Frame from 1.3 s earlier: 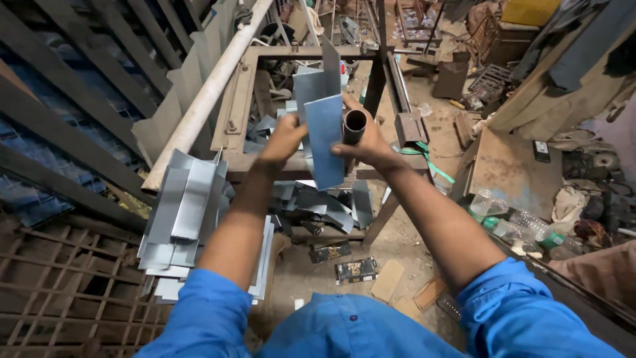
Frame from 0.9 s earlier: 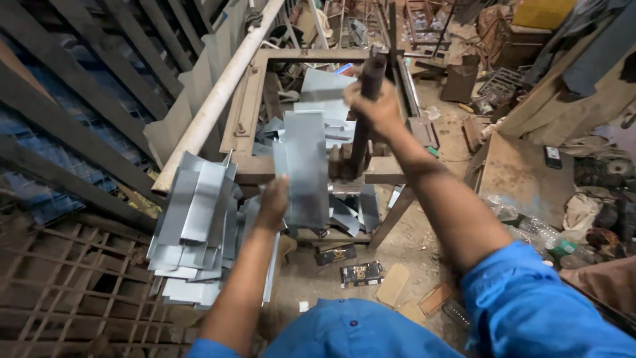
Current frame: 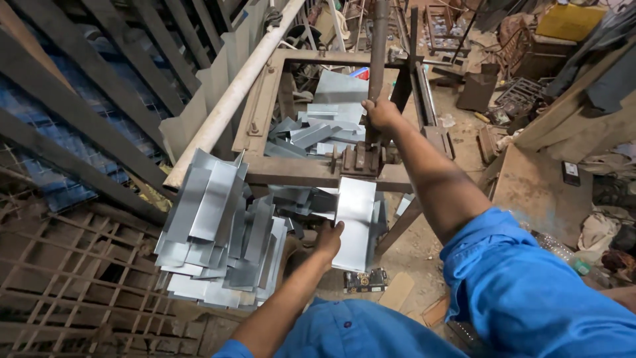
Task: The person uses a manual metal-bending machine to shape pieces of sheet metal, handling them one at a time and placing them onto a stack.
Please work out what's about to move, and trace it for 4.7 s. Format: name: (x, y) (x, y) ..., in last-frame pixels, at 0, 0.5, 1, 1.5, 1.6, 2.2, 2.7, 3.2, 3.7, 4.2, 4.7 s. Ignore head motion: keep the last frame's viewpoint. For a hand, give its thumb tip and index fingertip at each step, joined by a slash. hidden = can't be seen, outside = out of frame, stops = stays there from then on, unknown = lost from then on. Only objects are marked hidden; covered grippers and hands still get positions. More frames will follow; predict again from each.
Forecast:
bent sheet metal piece: (355, 223) (355, 219) (358, 217) (357, 212) (356, 212) (356, 208) (355, 208) (357, 212) (353, 217) (353, 217) hidden
rusty pipe lever of the bending machine: (377, 78) (375, 74) (376, 76) (376, 75) (376, 75) (379, 83) (379, 89) (377, 92) (382, 102) (382, 121) (384, 192)
left hand: (342, 223)/(336, 224) (340, 219)/(336, 218) (343, 212)/(341, 213) (342, 204)/(341, 204) (342, 204)/(340, 204) (341, 200)/(335, 192) (340, 198)/(336, 190) (344, 195)/(340, 195) (345, 125)/(336, 126) (402, 62)/(416, 63) (393, 195)/(400, 187)
right hand: (364, 101)/(378, 103) (364, 103)/(391, 85) (364, 102)/(387, 90) (365, 105)/(387, 89) (364, 106)/(389, 87) (365, 115)/(386, 100) (363, 120)/(378, 101) (374, 35)/(382, 21) (372, 59)/(384, 43) (419, 76)/(392, 65) (403, 185)/(378, 172)

